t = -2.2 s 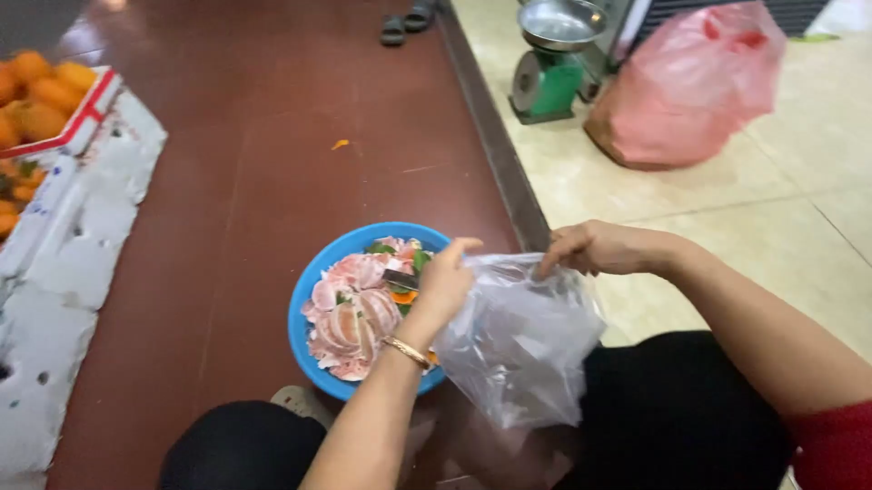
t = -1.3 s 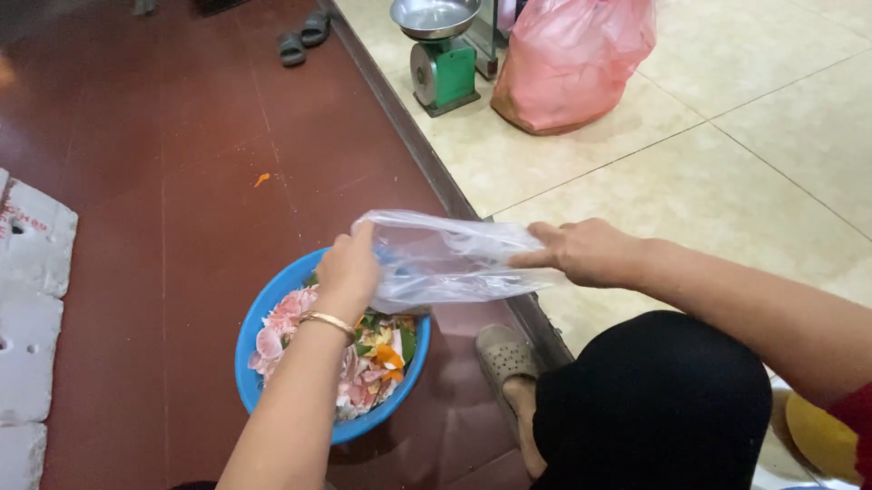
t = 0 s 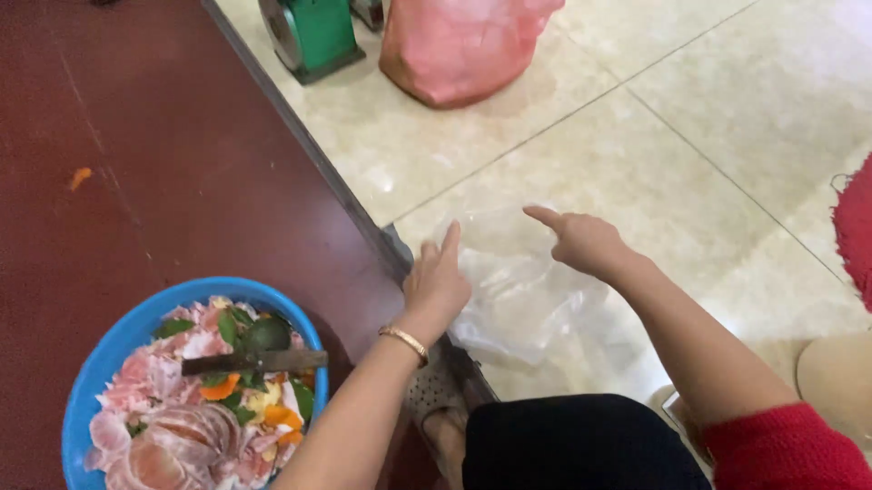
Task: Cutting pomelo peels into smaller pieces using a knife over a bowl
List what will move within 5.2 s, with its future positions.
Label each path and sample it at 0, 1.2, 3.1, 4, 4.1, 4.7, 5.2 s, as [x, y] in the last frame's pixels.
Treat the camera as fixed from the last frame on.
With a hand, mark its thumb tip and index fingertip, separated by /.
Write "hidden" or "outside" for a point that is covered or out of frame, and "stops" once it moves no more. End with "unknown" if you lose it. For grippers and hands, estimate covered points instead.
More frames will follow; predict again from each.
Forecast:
clear plastic bag: [518, 286] [504, 270] hidden [541, 268] stops
blue plastic bowl of pomelo and peels: [195, 408] [195, 408] hidden [313, 328] [321, 332] [306, 362] [325, 344]
dark-bladed knife: [255, 362] [255, 362] [255, 362] [255, 362] [255, 362] [255, 362] [381, 304]
pink pomelo segment: [109, 433] [109, 433] [109, 433] [109, 433] [109, 433] [109, 433] [243, 329]
left hand: [460, 275]/[456, 225] [485, 301]/[481, 285] unknown
right hand: [566, 252]/[530, 211] [531, 287]/[515, 240] unknown

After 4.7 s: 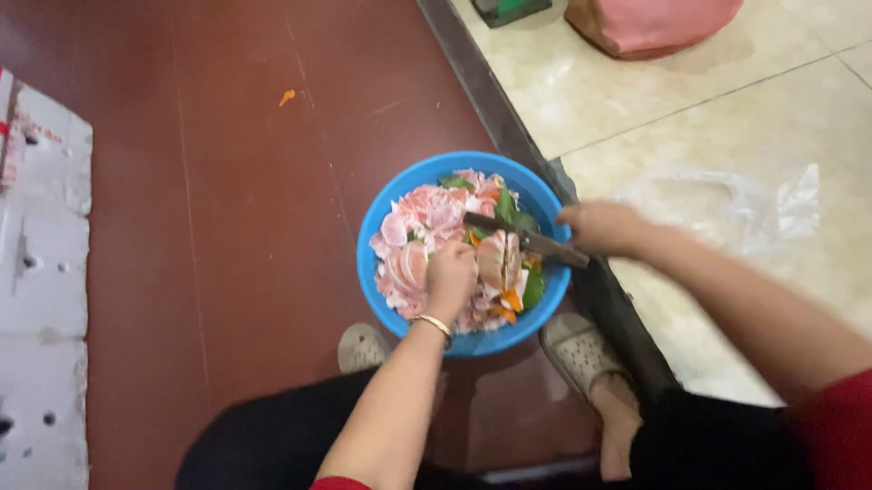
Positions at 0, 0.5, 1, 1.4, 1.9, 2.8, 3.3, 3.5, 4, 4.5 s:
dark-bladed knife: [526, 238] [515, 236] [543, 228] [531, 226] [527, 243] [468, 274] [464, 254] [468, 232] [474, 223] [520, 209]
pink pomelo segment: [395, 229] [394, 219] [403, 210] [425, 182] [423, 213] [391, 182] [434, 178] [453, 185] [452, 197] [455, 196]
left hand: [470, 255]/[473, 250] [385, 229]/[382, 222] [408, 221]/[393, 223] [412, 189]/[412, 194] [416, 201]/[427, 214] [405, 198]/[424, 212] [434, 205]/[442, 200] [456, 218]/[457, 225] [478, 233]/[469, 233] [483, 227]/[497, 225]
right hand: [567, 239]/[559, 223] [546, 265]/[534, 229] [550, 253]/[557, 236] [535, 219]/[518, 219] [514, 245]/[526, 202] [481, 299]/[482, 254] [471, 277]/[480, 231] [471, 259]/[482, 205] [480, 250]/[478, 210] [535, 208]/[512, 209]

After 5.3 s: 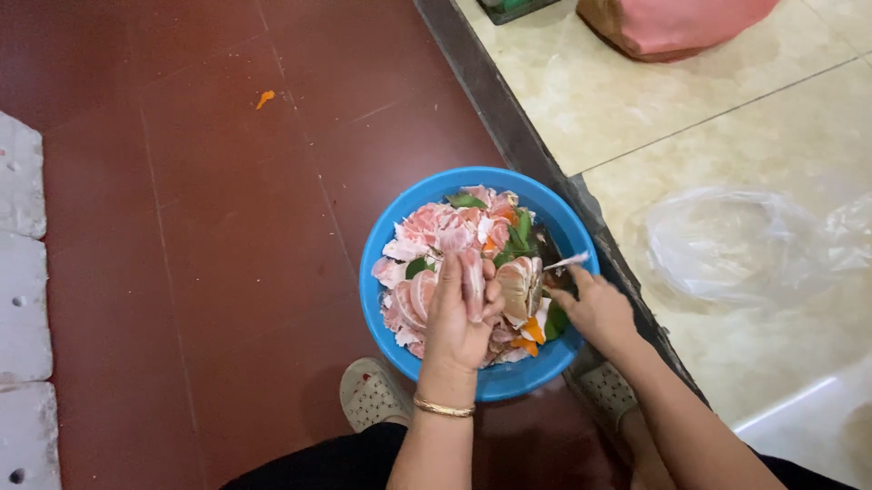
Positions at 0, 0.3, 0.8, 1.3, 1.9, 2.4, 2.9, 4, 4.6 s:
dark-bladed knife: [553, 267] [548, 245] [548, 245] [553, 274] [507, 301] [497, 320] [469, 305] [472, 296] [477, 287]
pink pomelo segment: [471, 283] [488, 285] [493, 286] [462, 277] [446, 275] [439, 274] [459, 273] [462, 264] [482, 308]
left hand: [450, 252]/[473, 262] [463, 251]/[486, 270] [472, 256]/[489, 258] [436, 248]/[459, 261] [423, 249]/[440, 259] [419, 251]/[425, 264] [437, 250]/[442, 242] [458, 262]/[463, 255] [473, 268]/[476, 279]
right hand: [548, 290]/[570, 271] [507, 280]/[502, 261] [509, 282]/[499, 274] [559, 315]/[568, 263] [537, 319]/[524, 268] [509, 343]/[509, 282] [483, 335]/[489, 266] [491, 328]/[492, 258] [501, 321]/[490, 265]

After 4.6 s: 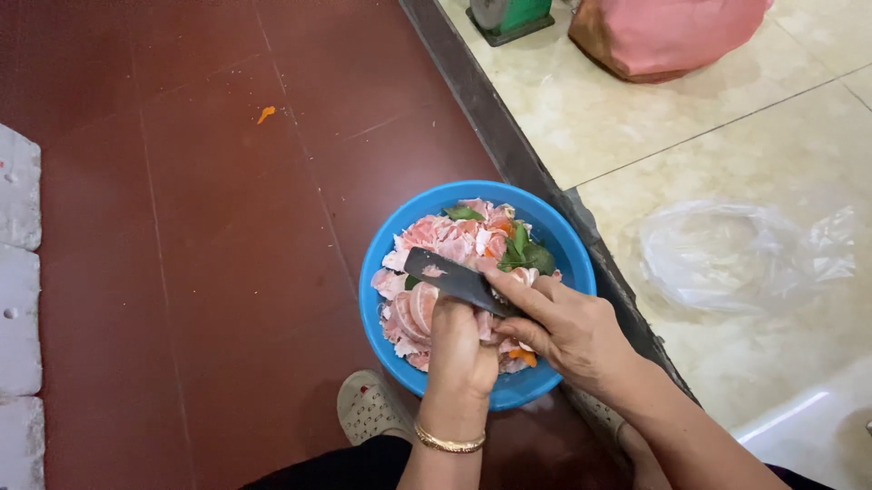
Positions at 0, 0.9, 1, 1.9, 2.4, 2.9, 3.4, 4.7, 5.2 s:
dark-bladed knife: [480, 291] [539, 272] [540, 276] [574, 324] stops
pink pomelo segment: [484, 313] [488, 295] [485, 291] [492, 292] [495, 290] [514, 282] [511, 283] [483, 285] [479, 294]
left hand: [475, 274]/[478, 285] [474, 259]/[498, 279] [467, 261]/[489, 275] [469, 260]/[491, 264] [473, 260]/[504, 256] [522, 278]/[520, 262] [518, 282]/[518, 262] [476, 275]/[473, 253] [461, 265]/[471, 252]
right hand: [504, 324]/[492, 270] [539, 285]/[551, 281] [536, 296]/[554, 282] [512, 287]/[502, 282] [515, 287]/[508, 286] [535, 283]/[532, 290] [529, 290]/[533, 304] [490, 314]/[497, 319] [519, 303]/[524, 302]

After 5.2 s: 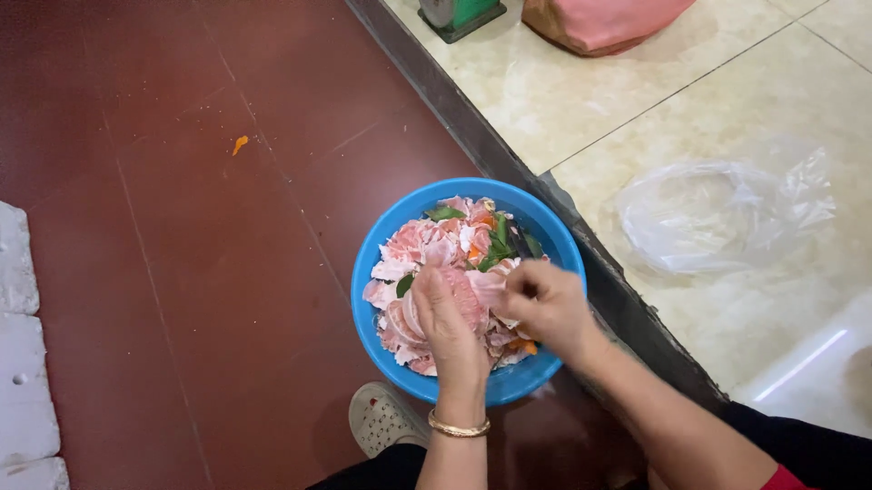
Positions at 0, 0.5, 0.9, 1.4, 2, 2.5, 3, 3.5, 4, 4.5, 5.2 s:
pink pomelo segment: [461, 295] [475, 299] [441, 297] [473, 278] [480, 273] [482, 273] [494, 278] [495, 278] [498, 285] [503, 294] [464, 283]
left hand: [434, 270]/[445, 255] [454, 268]/[471, 257] [413, 270]/[424, 257] [454, 271]/[434, 271] [479, 276]/[454, 264] [479, 275]/[454, 266] [483, 275]/[474, 258] [480, 279]/[471, 264] [479, 278]/[490, 271] [502, 283]/[512, 268] [442, 277]/[457, 242]
right hand: [503, 297]/[508, 295] [496, 279]/[495, 273] [495, 352]/[499, 335] [492, 288]/[496, 273] [519, 265]/[514, 262] [524, 267]/[517, 260] [525, 265]/[520, 259] [521, 268]/[522, 271] [526, 271]/[524, 271] [518, 284]/[514, 288] [480, 306]/[478, 298]

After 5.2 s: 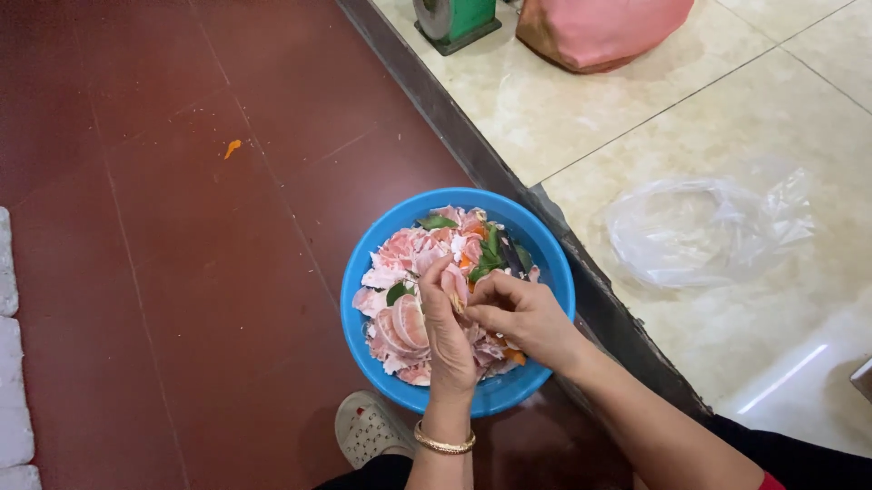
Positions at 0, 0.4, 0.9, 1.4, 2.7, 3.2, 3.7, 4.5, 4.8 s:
pink pomelo segment: [455, 289] [457, 292] [459, 294] [447, 296] [482, 314] [472, 312] [461, 309] [478, 323] [473, 328]
left hand: [433, 283]/[449, 248] [429, 283]/[453, 255] [446, 279]/[453, 266] [431, 281]/[429, 267] [545, 289]/[565, 273] unknown
right hand: [470, 312]/[468, 304] [479, 309]/[469, 307] [481, 311]/[474, 305] [467, 322]/[472, 324] [469, 300]/[452, 277] unknown

